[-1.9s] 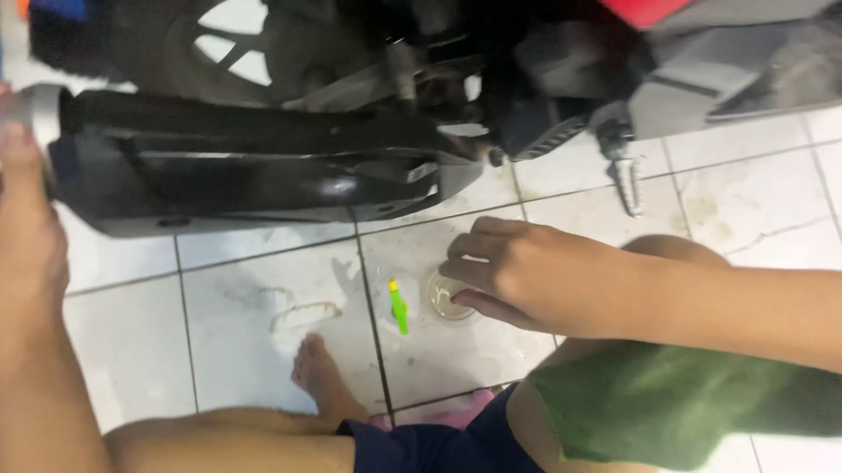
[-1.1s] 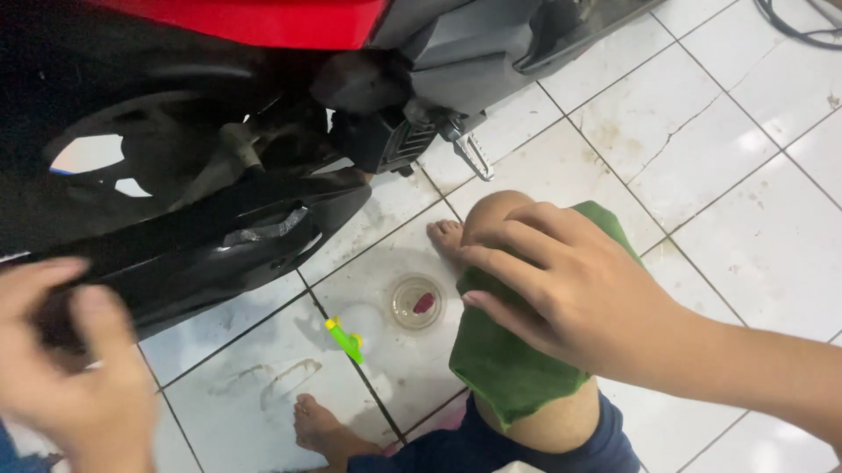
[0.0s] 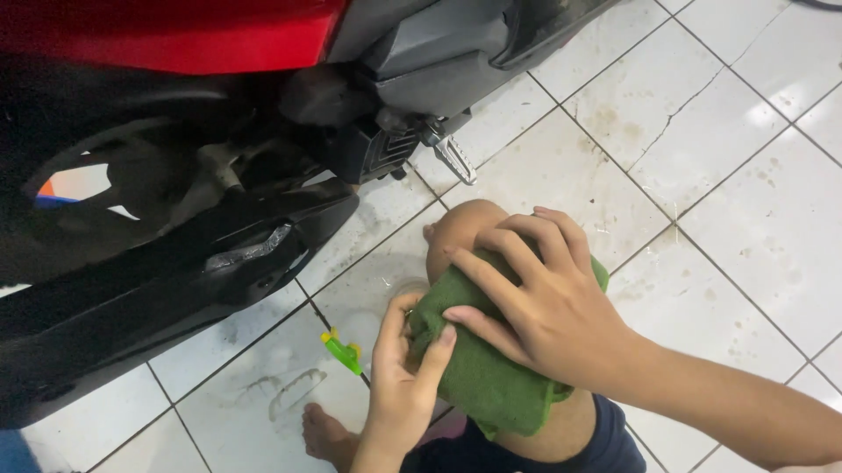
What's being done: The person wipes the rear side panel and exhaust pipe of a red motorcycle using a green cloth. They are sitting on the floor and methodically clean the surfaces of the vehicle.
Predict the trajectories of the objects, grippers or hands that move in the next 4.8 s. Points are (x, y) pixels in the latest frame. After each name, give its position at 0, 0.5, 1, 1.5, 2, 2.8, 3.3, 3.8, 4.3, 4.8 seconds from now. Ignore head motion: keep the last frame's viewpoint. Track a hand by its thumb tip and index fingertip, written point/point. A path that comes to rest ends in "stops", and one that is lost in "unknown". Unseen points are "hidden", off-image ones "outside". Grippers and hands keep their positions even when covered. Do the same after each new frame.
green cloth: (503, 335) (432, 340) (313, 370) (243, 423) (159, 301) outside outside hidden hidden hidden
left hand: (450, 330)/(442, 314) (408, 383)/(414, 308) (254, 401)/(277, 285) (256, 396)/(259, 374) (112, 347)/(90, 310) outside outside outside outside outside
right hand: (448, 311)/(455, 252) (401, 391)/(381, 303) (283, 399)/(231, 358) outside/(121, 399) (177, 260)/(91, 194) unknown

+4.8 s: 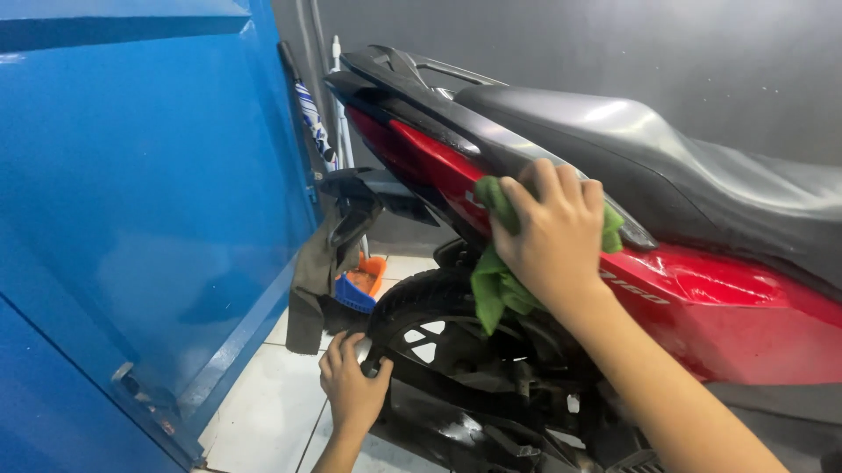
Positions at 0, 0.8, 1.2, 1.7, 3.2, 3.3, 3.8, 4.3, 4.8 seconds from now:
green cloth: (529, 239) (483, 207) (448, 184) (424, 170) (452, 198) (457, 201) (478, 220) (496, 242) (508, 252)
right hand: (497, 204)/(508, 188) (445, 168)/(460, 160) (431, 148)/(431, 155) (413, 131)/(408, 142) (438, 166)/(426, 154) (447, 164)/(431, 158) (466, 191)/(449, 185) (469, 212)/(456, 212) (481, 219)/(471, 228)

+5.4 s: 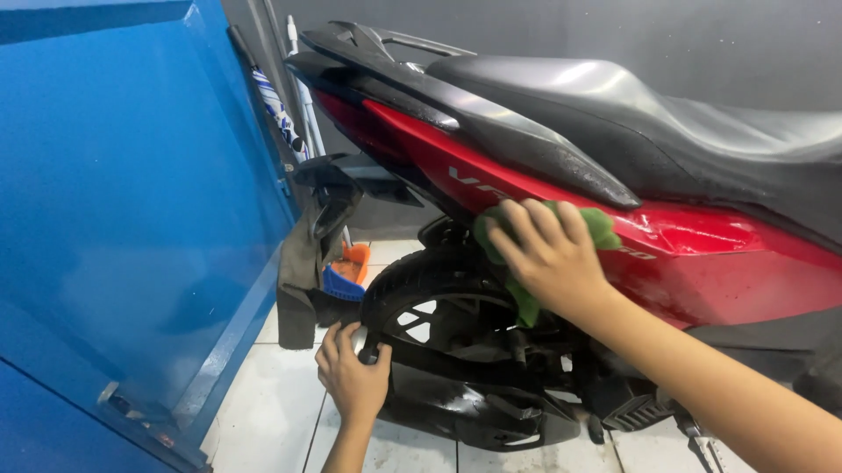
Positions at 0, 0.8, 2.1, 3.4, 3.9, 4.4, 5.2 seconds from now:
green cloth: (539, 247) (558, 251) (605, 264) (642, 287) (658, 282) (697, 285) (690, 275)
right hand: (509, 231)/(497, 229) (536, 227)/(520, 220) (561, 235)/(572, 230) (607, 250)/(620, 228) (629, 234)/(642, 220) (673, 232)/(691, 233) (666, 206)/(680, 219)

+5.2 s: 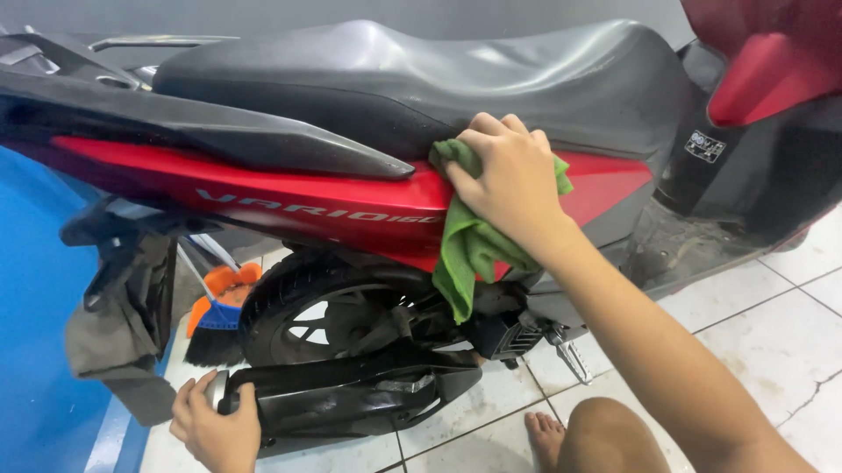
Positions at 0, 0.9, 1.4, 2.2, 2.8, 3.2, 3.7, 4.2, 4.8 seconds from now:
green cloth: (489, 221) (467, 213) (499, 220) (503, 236) (497, 236) (495, 244) (498, 259) (503, 257) (493, 271)
right hand: (449, 161)/(467, 169) (426, 167)/(407, 162) (454, 178)/(441, 164) (486, 195)/(486, 176) (480, 192)/(489, 177) (483, 213)/(488, 194) (476, 245)/(478, 236) (511, 212)/(523, 200) (475, 251)/(474, 245)

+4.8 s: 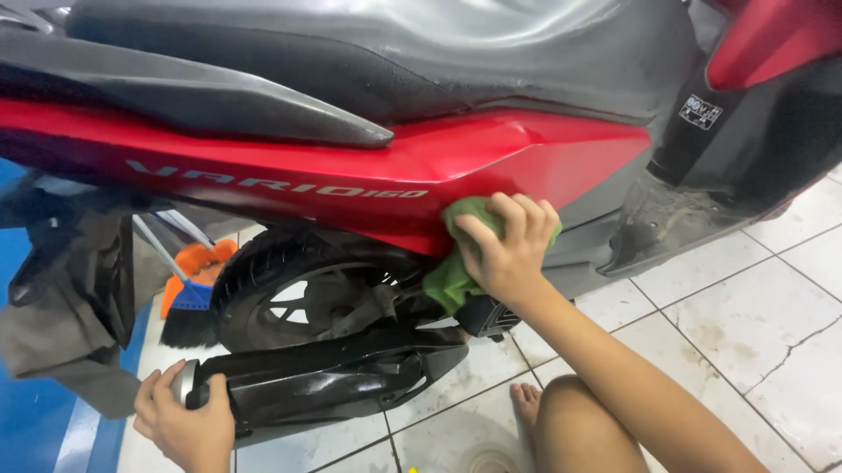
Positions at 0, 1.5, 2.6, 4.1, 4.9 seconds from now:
green cloth: (484, 247) (471, 250) (442, 251) (415, 251) (413, 251)
right hand: (465, 225)/(463, 218) (447, 236)/(435, 235) (418, 218)/(422, 222) (370, 225)/(377, 227) (371, 233)/(359, 232)

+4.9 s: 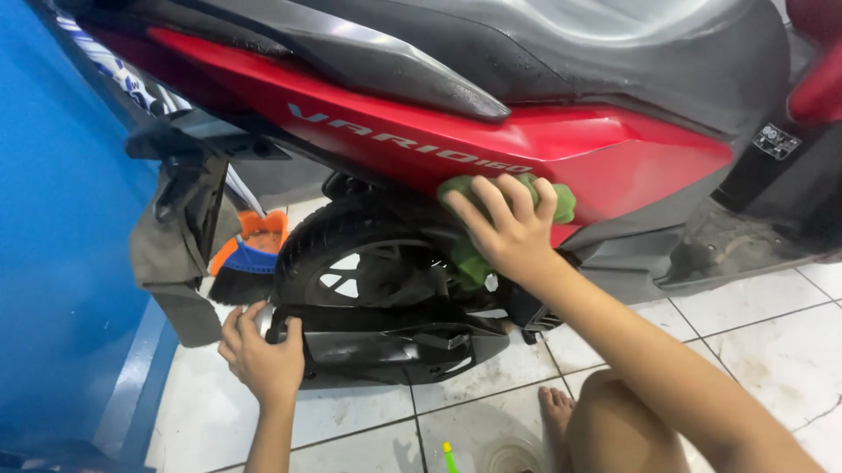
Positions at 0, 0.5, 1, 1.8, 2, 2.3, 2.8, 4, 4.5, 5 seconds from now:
green cloth: (500, 218) (514, 219) (501, 214) (469, 201) (471, 197) (454, 191) (436, 187) (364, 159) (326, 145) (365, 167)
right hand: (464, 197)/(451, 196) (480, 207)/(462, 197) (460, 184)/(457, 188) (437, 185)/(422, 174) (438, 188)/(422, 182) (418, 178)/(403, 171) (396, 182)/(381, 179) (296, 138)/(291, 143) (265, 124)/(231, 114) (302, 140)/(280, 136)

